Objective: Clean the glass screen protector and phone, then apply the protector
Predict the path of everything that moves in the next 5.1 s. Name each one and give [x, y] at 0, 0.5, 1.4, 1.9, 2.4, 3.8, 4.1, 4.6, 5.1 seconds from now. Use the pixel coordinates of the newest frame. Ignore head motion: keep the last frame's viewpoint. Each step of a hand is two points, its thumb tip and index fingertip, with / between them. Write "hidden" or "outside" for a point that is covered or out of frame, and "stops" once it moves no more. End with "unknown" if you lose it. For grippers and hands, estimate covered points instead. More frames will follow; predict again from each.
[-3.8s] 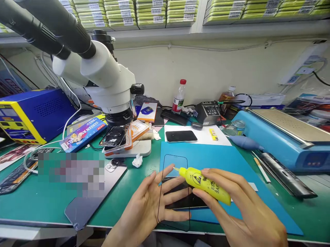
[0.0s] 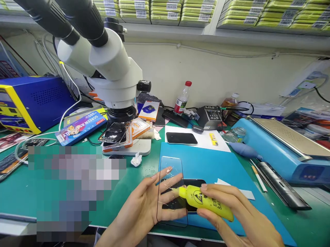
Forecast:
clear glass screen protector: [172, 191] [171, 189] [173, 192] [171, 188] [168, 186] [143, 180] [142, 184] [157, 201] [176, 200]
yellow squeeze bottle: [205, 202] [208, 194] [213, 181] [206, 173] [281, 194] [301, 204] stops
black phone with silver edge: [187, 193] [187, 193] [187, 193] [187, 193] [187, 193] [187, 193] [197, 204] [188, 165] [186, 164]
left hand: [157, 172]/[173, 167] [155, 172]/[171, 166] [158, 174]/[175, 168] [157, 172]/[172, 167] [155, 172]/[162, 167] [140, 166]/[147, 159] [140, 165]/[147, 162] [157, 167]/[164, 175] [179, 171]/[179, 180]

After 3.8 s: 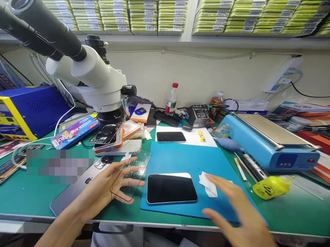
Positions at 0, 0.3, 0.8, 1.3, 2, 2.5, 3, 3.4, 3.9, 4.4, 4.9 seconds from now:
clear glass screen protector: [131, 175] [129, 179] [141, 192] [161, 192] [168, 189] stops
black phone with silver edge: [172, 189] [172, 189] [171, 159] stops
small white folded wipe: [224, 183] [224, 183] [224, 183] [224, 183] [221, 183] [223, 174] [175, 182] stops
left hand: [127, 162]/[135, 157] [126, 161]/[135, 160] [141, 161]/[151, 170] [163, 165]/[166, 174] [153, 188]/[159, 179] [147, 197]/[151, 179] [146, 196]/[151, 178] [146, 196]/[151, 176] [147, 198]/[151, 177] stops
right hand: [206, 207]/[209, 179] [172, 203]/[169, 169] [174, 165]/[173, 149] [232, 185]/[224, 179] [226, 182]/[223, 183] [225, 175]/[228, 179] [184, 184]/[179, 183] [179, 196]/[174, 182] [183, 188]/[176, 181] [180, 178]/[178, 182] [179, 180]/[176, 184]

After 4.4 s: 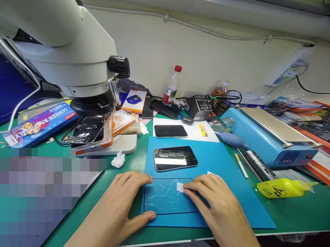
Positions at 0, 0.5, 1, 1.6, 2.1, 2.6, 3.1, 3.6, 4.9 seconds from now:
small white folded wipe: [181, 187] [181, 188] [167, 196] [189, 182] [189, 177] [186, 179] [163, 180] [153, 179] [190, 180]
left hand: [146, 206]/[152, 182] [146, 207]/[151, 181] [146, 205]/[152, 180] [145, 205]/[151, 180] [141, 207]/[150, 179] [142, 205]/[150, 175] [141, 204]/[150, 173] [139, 204]/[150, 169] [141, 204]/[150, 168]
right hand: [189, 185]/[185, 188] [188, 188]/[183, 192] [176, 198]/[169, 199] [196, 184]/[195, 186] [194, 190]/[189, 179] [186, 193]/[182, 179] [163, 193]/[159, 182] [151, 192]/[146, 185] [193, 192]/[189, 186]

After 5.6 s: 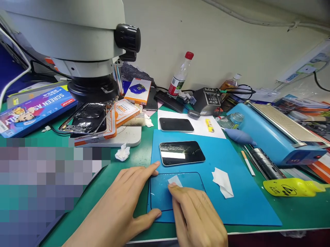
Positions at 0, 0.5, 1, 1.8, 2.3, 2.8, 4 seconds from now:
small white folded wipe: [175, 182] [149, 187] [207, 185] [168, 188] [188, 189] [209, 191] [185, 219]
left hand: [147, 201]/[160, 163] [143, 201]/[161, 165] [149, 202]/[163, 170] [147, 200]/[164, 166] [141, 206]/[165, 166] [151, 205]/[162, 166] [157, 238]/[164, 165]
right hand: [173, 197]/[167, 190] [152, 201]/[143, 203] [215, 201]/[210, 193] [169, 203]/[159, 200] [153, 205]/[142, 214] [217, 208]/[211, 200] [204, 209]/[206, 208]

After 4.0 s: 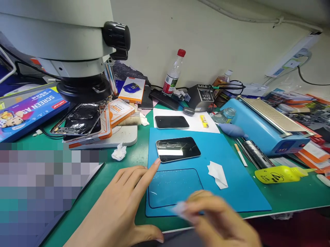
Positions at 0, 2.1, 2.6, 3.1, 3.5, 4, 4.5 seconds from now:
small white folded wipe: [182, 210] outside outside [216, 190] [197, 170] [190, 170] [163, 171]
left hand: [157, 231]/[161, 161] outside [183, 236]/[194, 243] [160, 212]/[164, 192] [148, 195]/[151, 164] [146, 196]/[149, 159] [148, 198]/[149, 158]

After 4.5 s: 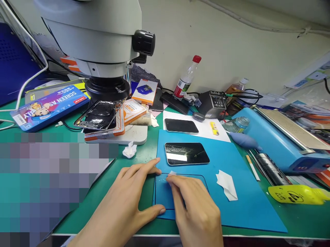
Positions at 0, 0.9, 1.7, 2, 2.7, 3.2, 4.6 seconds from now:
small white folded wipe: [172, 174] [159, 186] [198, 182] [179, 182] [166, 179] [188, 190] [159, 200]
left hand: [153, 200]/[159, 160] [149, 198]/[162, 160] [153, 207]/[162, 159] [152, 200]/[163, 158] [150, 198]/[164, 157] [152, 199]/[164, 161] [151, 206]/[161, 158]
right hand: [174, 184]/[168, 179] [166, 197]/[153, 197] [208, 183]/[207, 180] [181, 189]/[176, 187] [169, 184]/[162, 188] [191, 198]/[184, 201] [163, 214]/[156, 230]

